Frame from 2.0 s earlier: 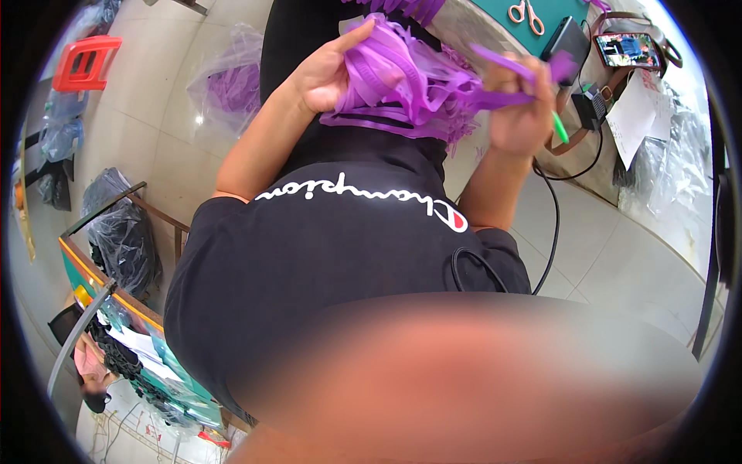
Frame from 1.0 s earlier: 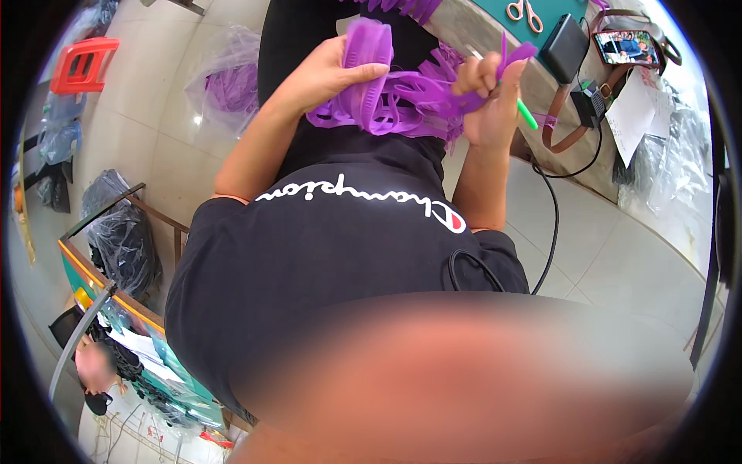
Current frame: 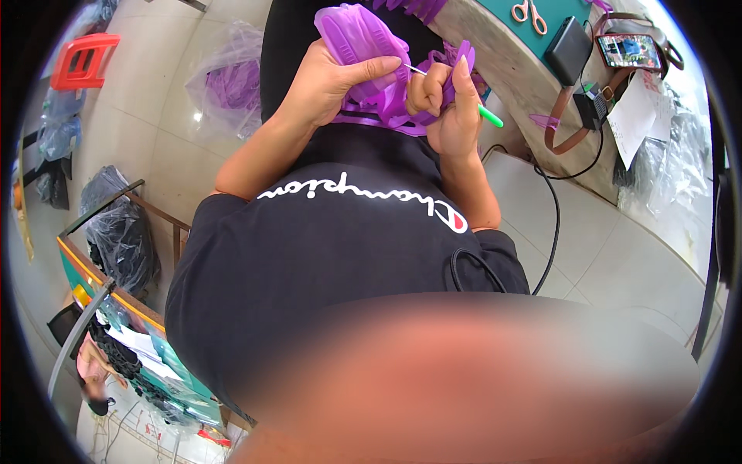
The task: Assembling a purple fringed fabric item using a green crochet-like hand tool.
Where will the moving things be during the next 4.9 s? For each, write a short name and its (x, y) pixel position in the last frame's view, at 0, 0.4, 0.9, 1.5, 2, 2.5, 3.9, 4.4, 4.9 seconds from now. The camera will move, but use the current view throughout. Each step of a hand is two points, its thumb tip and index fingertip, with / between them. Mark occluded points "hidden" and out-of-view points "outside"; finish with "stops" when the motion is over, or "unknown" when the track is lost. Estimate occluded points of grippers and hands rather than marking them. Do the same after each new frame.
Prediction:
purple fringed sheet of strips: (377, 75) (383, 76) (410, 80) (371, 72) (384, 77) (411, 85) (389, 76) (390, 77) (408, 84)
green-handled hook tool: (478, 108) (462, 113) (553, 76) (422, 132) (452, 89) (539, 141) (474, 107) (460, 106) (556, 86)
left hand: (393, 62)/(394, 46) (398, 66)/(395, 50) (394, 58)/(392, 59) (390, 49)/(385, 52) (395, 53)/(392, 54) (377, 50)/(373, 39) (395, 52)/(401, 44) (396, 60)/(397, 53) (391, 57)/(394, 57)
right hand: (470, 63)/(441, 102) (438, 59)/(430, 101) (542, 41)/(534, 81) (378, 94)/(397, 95) (421, 49)/(414, 61) (546, 104)/(511, 109) (466, 64)/(432, 98) (450, 53)/(432, 88) (545, 54)/(534, 86)

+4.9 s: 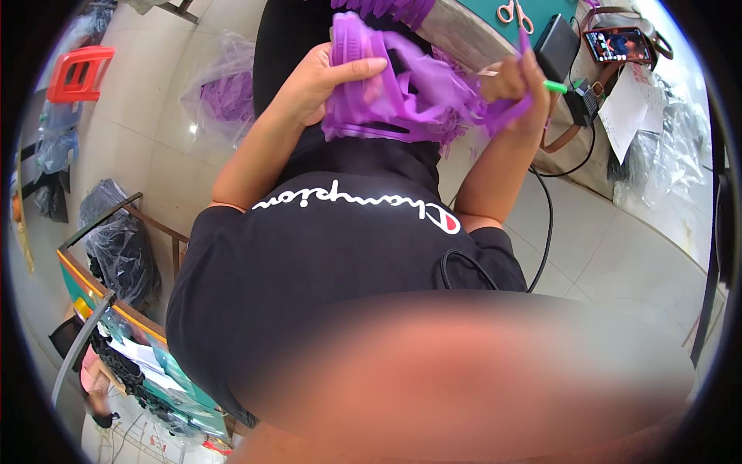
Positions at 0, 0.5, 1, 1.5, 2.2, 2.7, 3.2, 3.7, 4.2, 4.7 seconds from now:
purple fringed sheet of strips: (397, 90) (363, 84) (382, 87) (378, 82) (426, 96) (370, 79) (364, 72) (412, 97) (384, 83) (376, 85)
green-handled hook tool: (543, 85) (421, 136) (488, 91) (434, 98) (561, 147) (465, 99) (467, 99) (537, 78) (497, 109) (486, 122)
left hand: (379, 65)/(382, 65) (379, 60)/(377, 58) (379, 56)/(375, 57) (382, 73)/(377, 48) (366, 48)/(384, 58) (382, 70)/(382, 47) (377, 69)/(379, 47) (389, 124)/(407, 106) (381, 66)/(381, 57) (386, 75)/(392, 66)
right hand: (530, 53)/(521, 85) (374, 105)/(396, 101) (474, 58)/(445, 93) (396, 70)/(395, 74) (565, 91)/(542, 103) (441, 54)/(439, 96) (445, 52)/(441, 95) (526, 31)/(504, 46) (472, 74)/(468, 103) (459, 91)/(455, 119)

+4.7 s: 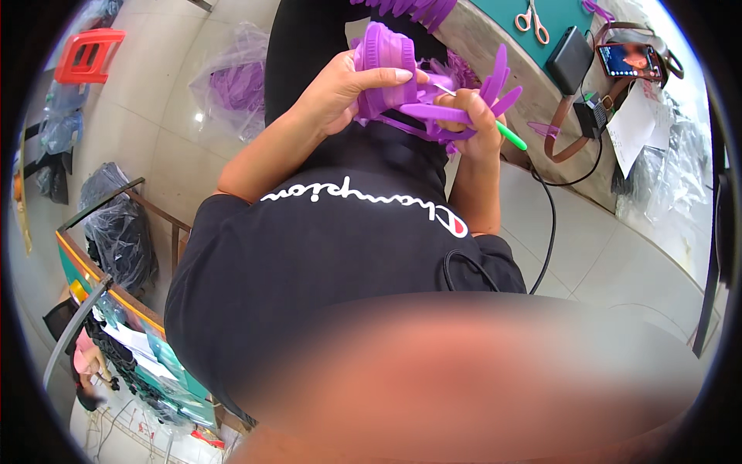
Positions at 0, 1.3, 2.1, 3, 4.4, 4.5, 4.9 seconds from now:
green-handled hook tool: (501, 129) (456, 148) (453, 150) (452, 152) (479, 108) (464, 112) (457, 118)
left hand: (408, 75)/(413, 66) (406, 70)/(403, 58) (408, 74)/(405, 61) (409, 73)/(404, 59) (409, 72)/(404, 55) (408, 72)/(403, 54) (404, 76)/(397, 54)
right hand: (478, 96)/(470, 123) (418, 104)/(427, 121) (420, 106)/(424, 119) (419, 105)/(422, 118) (459, 65)/(440, 79) (433, 70)/(425, 76) (423, 86)/(424, 67)

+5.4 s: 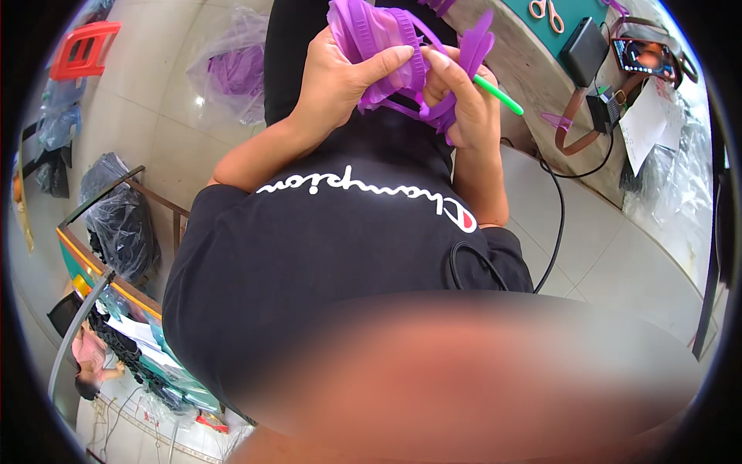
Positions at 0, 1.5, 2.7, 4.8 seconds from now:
green-handled hook tool: (487, 87) (487, 97) (498, 96) (624, 150)
left hand: (406, 49)/(395, 32) (414, 55)/(403, 34) (415, 44)/(415, 18) (177, 1)/outside
right hand: (440, 56)/(422, 53) (435, 57)/(427, 51) (459, 55)/(434, 48) (654, 115)/(611, 97)

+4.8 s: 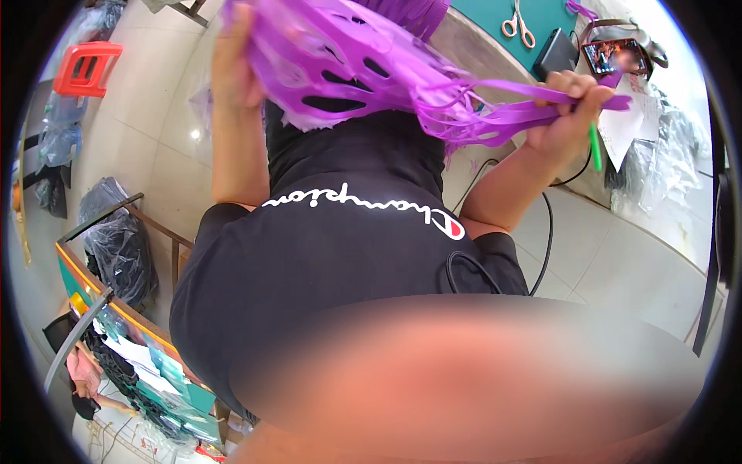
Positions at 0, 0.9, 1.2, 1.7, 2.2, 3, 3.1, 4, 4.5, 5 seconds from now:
purple fringed sheet of strips: (388, 75) (368, 74) (367, 74) (415, 97) (367, 89) (371, 90) (371, 90) (423, 89) (410, 97) (384, 87)
green-handled hook tool: (594, 139) (463, 114) (448, 112) (543, 66) (420, 162) (418, 143) (435, 137) (564, 114) (529, 141) (473, 107)
left hand: (192, 27)/outside (381, 69)/(372, 38) (382, 72)/(373, 39) (344, 113)/(403, 78) (378, 65)/(374, 64) (391, 77)/(380, 77) (387, 74)/(375, 75) (347, 29)/outside (368, 64)/(372, 42) (385, 85)/(381, 55)
right hand: (616, 101)/(576, 94) (451, 73)/(424, 114) (424, 66)/(406, 107) (527, 30)/(517, 57) (372, 128)/(391, 116) (369, 123)/(388, 125) (381, 125)/(402, 138) (581, 161)/(576, 162) (524, 108)/(500, 134) (456, 76)/(446, 112)

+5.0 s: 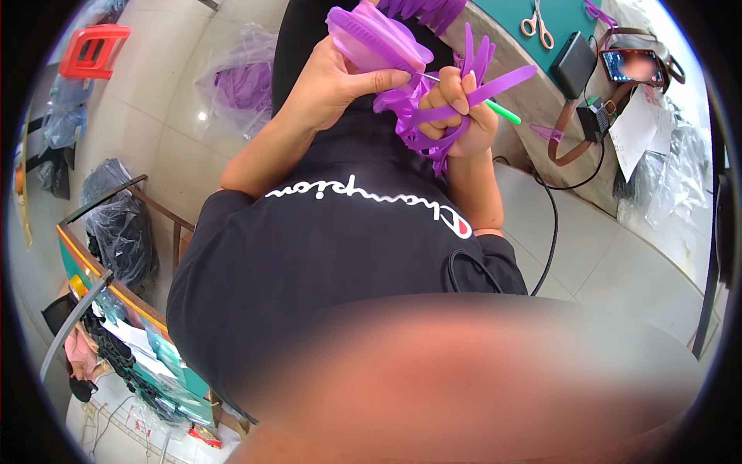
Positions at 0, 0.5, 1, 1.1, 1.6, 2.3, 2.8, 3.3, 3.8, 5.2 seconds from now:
purple fringed sheet of strips: (403, 79) (450, 99) (411, 109) (391, 105) (386, 106) (407, 104) (463, 114) (506, 113) (427, 91) outside
green-handled hook tool: (492, 107) (565, 90) (508, 153) (460, 157) (439, 152) (462, 95) (580, 155) (625, 205) (531, 54) hidden
left hand: (404, 77)/(402, 47) (335, 130)/(432, 92) (393, 55)/(395, 47) (396, 60)/(394, 56) (404, 69)/(401, 60) (410, 71)/(411, 44) (320, 15)/(320, 4) (210, 32)/(207, 28) (376, 33)/(392, 11) (257, 95)/(292, 10)
right hand: (477, 74)/(464, 109) (555, 55)/(537, 61) (457, 129)/(458, 135) (408, 132)/(420, 121) (390, 121)/(395, 109) (428, 62)/(411, 59) (595, 145)/(566, 123) (655, 188)/(640, 179) outside/(458, 10) unknown

